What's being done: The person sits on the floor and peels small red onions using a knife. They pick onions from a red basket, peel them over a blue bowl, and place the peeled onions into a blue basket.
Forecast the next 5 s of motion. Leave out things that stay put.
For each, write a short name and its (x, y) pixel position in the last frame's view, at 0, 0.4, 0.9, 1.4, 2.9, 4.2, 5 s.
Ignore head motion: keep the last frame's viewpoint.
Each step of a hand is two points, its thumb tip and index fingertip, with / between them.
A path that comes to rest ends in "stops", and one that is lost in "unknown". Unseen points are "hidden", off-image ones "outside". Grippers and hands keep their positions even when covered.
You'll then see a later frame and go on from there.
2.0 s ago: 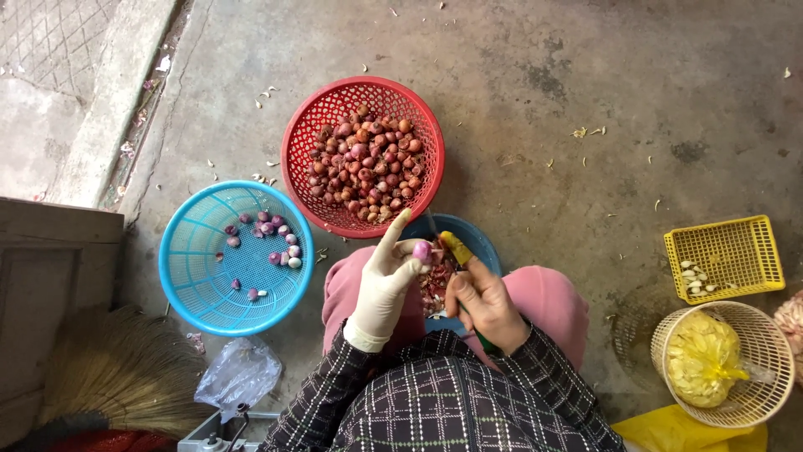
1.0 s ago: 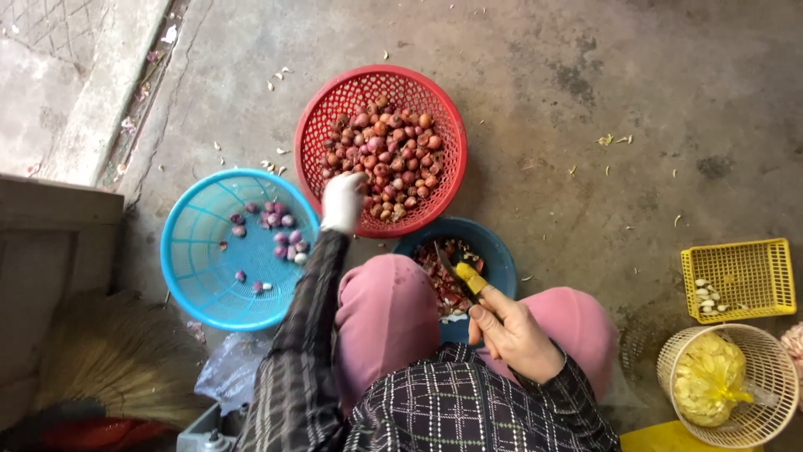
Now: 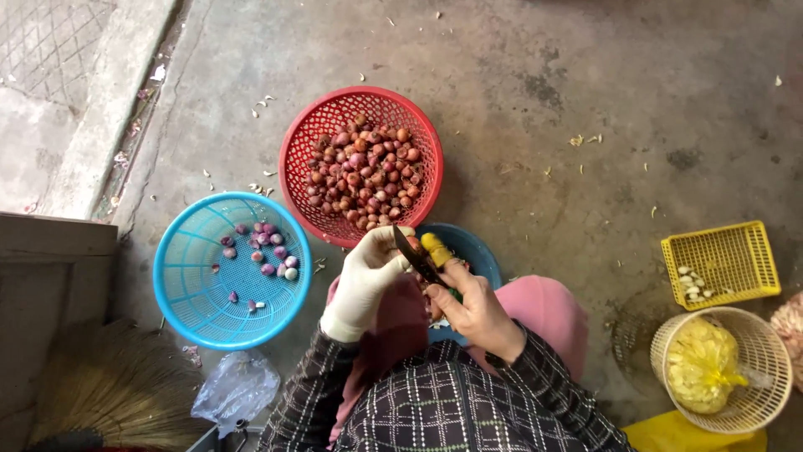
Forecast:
green-handled knife: (433, 276) (436, 277) (442, 295) (443, 300) (453, 305) (465, 296) (438, 286)
small red onion: (413, 244) (419, 251) (413, 257) (419, 254) (427, 263) (405, 257) (421, 258)
left hand: (416, 259)/(407, 234) (431, 275)/(415, 251) (427, 268)/(420, 243) (429, 276)/(416, 246) (428, 273)/(425, 253) (399, 262)/(404, 233) (432, 274)/(412, 248)
right hand: (426, 283)/(425, 270) (434, 287)/(431, 272) (440, 285)/(431, 255) (444, 286)/(433, 259) (452, 283)/(440, 246) (464, 279)/(451, 252) (437, 295)/(428, 263)

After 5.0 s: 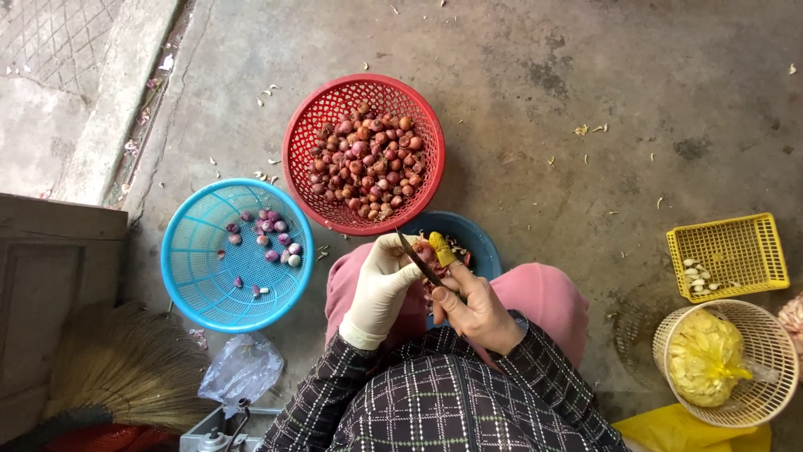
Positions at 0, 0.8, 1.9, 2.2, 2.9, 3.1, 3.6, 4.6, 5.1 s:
green-handled knife: (437, 280) (452, 290) (435, 278) (450, 277) (454, 269) (450, 274) (441, 268) (434, 261) (444, 285)
small red onion: (415, 252) (418, 257) (413, 250) (418, 262) (362, 240) (290, 232) (218, 269) stops
left hand: (430, 268)/(410, 242) (416, 265)/(415, 243) (425, 269)/(410, 247) (418, 269)/(414, 245) (371, 244)/(366, 224) (295, 232)/(294, 225) (360, 161)/(362, 163) (421, 264)/(409, 239) (400, 252)/(403, 238)
right hand: (435, 289)/(427, 257) (455, 274)/(440, 241) (438, 287)/(426, 260) (454, 277)/(436, 254) (458, 277)/(442, 264) (454, 288)/(447, 278) (441, 289)/(440, 259) (433, 271)/(429, 248) (441, 267)/(431, 240)

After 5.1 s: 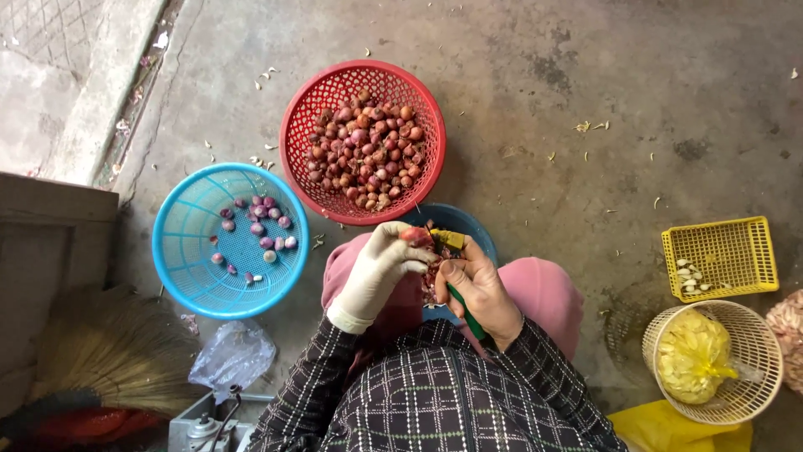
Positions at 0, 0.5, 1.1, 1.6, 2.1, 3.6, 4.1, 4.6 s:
green-handled knife: (449, 279) (461, 279) (457, 271) (431, 275) (432, 271) (435, 270) (462, 273) (432, 275)
small red onion: (413, 236) (413, 248) (408, 241) (412, 242) (412, 245) (414, 257) (407, 248) (418, 251)
left hand: (407, 244)/(409, 230) (411, 252)/(416, 229) (418, 253)/(411, 222) (421, 261)/(411, 232) (426, 268)/(413, 247) (416, 265)/(409, 250) (405, 251)/(408, 229) (414, 255)/(413, 237)
right hand: (447, 260)/(437, 233) (463, 250)/(453, 218) (462, 260)/(445, 236) (429, 284)/(425, 249) (430, 279)/(423, 249) (433, 283)/(423, 254) (465, 259)/(448, 235) (436, 282)/(424, 253)

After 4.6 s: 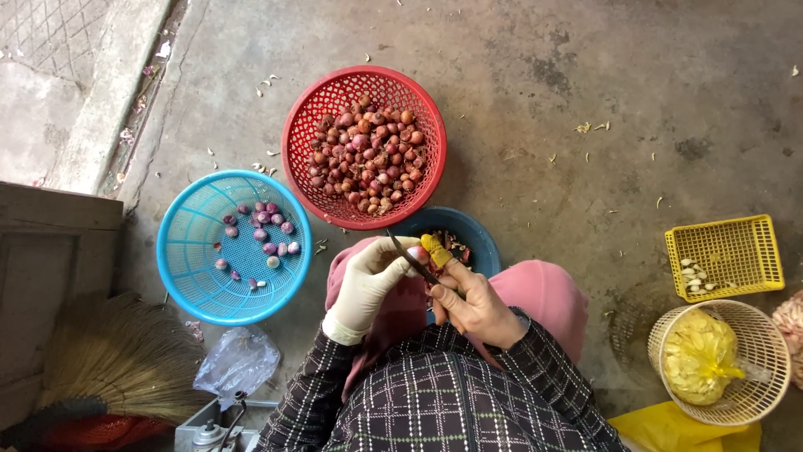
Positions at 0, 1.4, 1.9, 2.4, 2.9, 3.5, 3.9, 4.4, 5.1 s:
green-handled knife: (432, 279) (464, 277) (446, 275) (437, 279) (447, 271) (435, 279) (432, 277) (440, 269) (465, 278)
small red onion: (417, 255) (410, 245) (416, 255) (413, 251) (415, 253) (414, 252) (411, 250) (420, 263) (447, 239)
left hand: (413, 259)/(412, 241) (405, 253)/(404, 243) (418, 266)/(409, 231) (427, 270)/(409, 236) (423, 266)/(414, 234) (416, 265)/(410, 241) (422, 269)/(413, 242) (429, 282)/(418, 254) (408, 258)/(408, 246)
right hand: (436, 286)/(423, 257) (468, 260)/(457, 225) (451, 278)/(431, 248) (435, 286)/(425, 254) (450, 277)/(435, 268) (435, 287)/(425, 255) (432, 290)/(424, 255) (437, 277)/(432, 259) (468, 258)/(463, 235)

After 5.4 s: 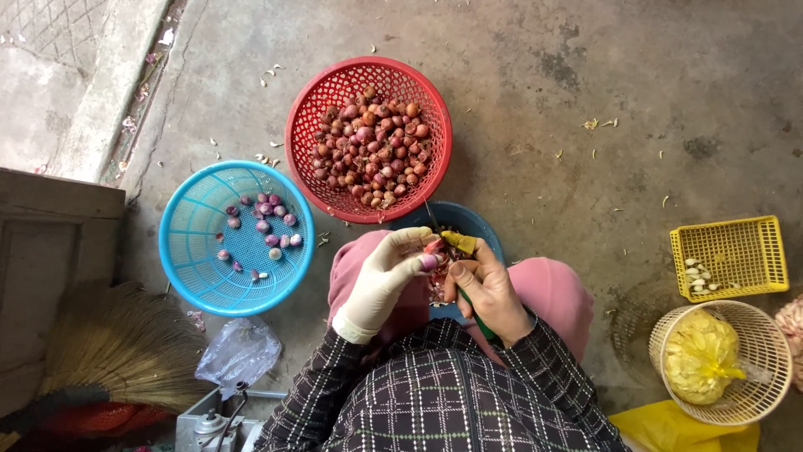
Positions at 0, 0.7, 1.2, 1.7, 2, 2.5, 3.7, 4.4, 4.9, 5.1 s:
green-handled knife: (455, 274) (444, 266) (440, 276) (467, 276) (446, 266) (440, 276) (465, 278) (461, 266) (451, 249) (429, 270)
small red onion: (428, 260) (412, 243) (420, 249) (420, 256) (416, 246) (422, 252) (418, 251) (339, 237) (288, 228) (269, 225)
small red onion: hidden hidden hidden hidden hidden hidden hidden hidden (376, 204) (411, 240)
left hand: (433, 261)/(425, 230) (413, 253)/(412, 232) (420, 259)/(417, 242) (419, 259)/(418, 239) (414, 254)/(411, 232) (423, 262)/(414, 241) (412, 257)/(412, 226) (364, 193)/(361, 191) (373, 213)/(375, 195) (420, 262)/(418, 223)
right hand: (458, 263)/(449, 243) (448, 274)/(439, 249) (446, 286)/(435, 251) (469, 256)/(451, 236) (450, 274)/(434, 249) (442, 287)/(431, 254) (469, 264)/(458, 234) (462, 279)/(457, 254) (452, 264)/(441, 259) (428, 277)/(426, 273)

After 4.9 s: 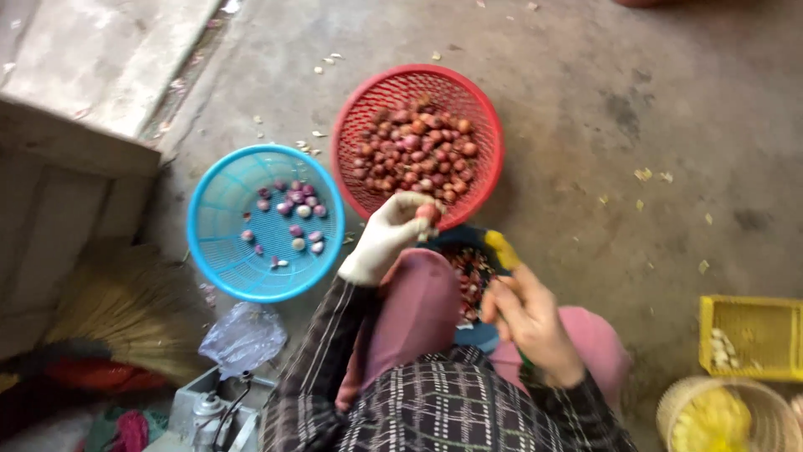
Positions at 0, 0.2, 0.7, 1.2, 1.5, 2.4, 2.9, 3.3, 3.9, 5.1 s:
green-handled knife: (499, 272) (479, 293) (486, 298) (486, 287) (486, 304) (492, 301) (488, 292) (495, 301) (482, 302) (482, 295)
small red onion: (339, 225) (319, 219) stops
small red onion: (428, 213) (468, 259) (472, 262) (466, 273) (461, 266) (468, 272) (463, 271) (468, 262) (470, 266) (457, 266)
left hand: (424, 223)/(428, 204) (476, 285)/(475, 243) (477, 286)/(470, 256) (471, 288)/(465, 262) (472, 280)/(465, 253) (468, 279)/(464, 256) (473, 286)/(463, 253) (459, 270)/(458, 248) (462, 272)/(460, 255) (471, 287)/(458, 255)
right hand: (498, 288)/(487, 281) (478, 300)/(474, 295) (482, 308)/(475, 281) (485, 302)/(482, 280) (488, 299)/(481, 277) (498, 300)/(485, 264) (488, 303)/(479, 270) (501, 298)/(490, 260) (487, 309)/(476, 264) (481, 305)/(472, 275)

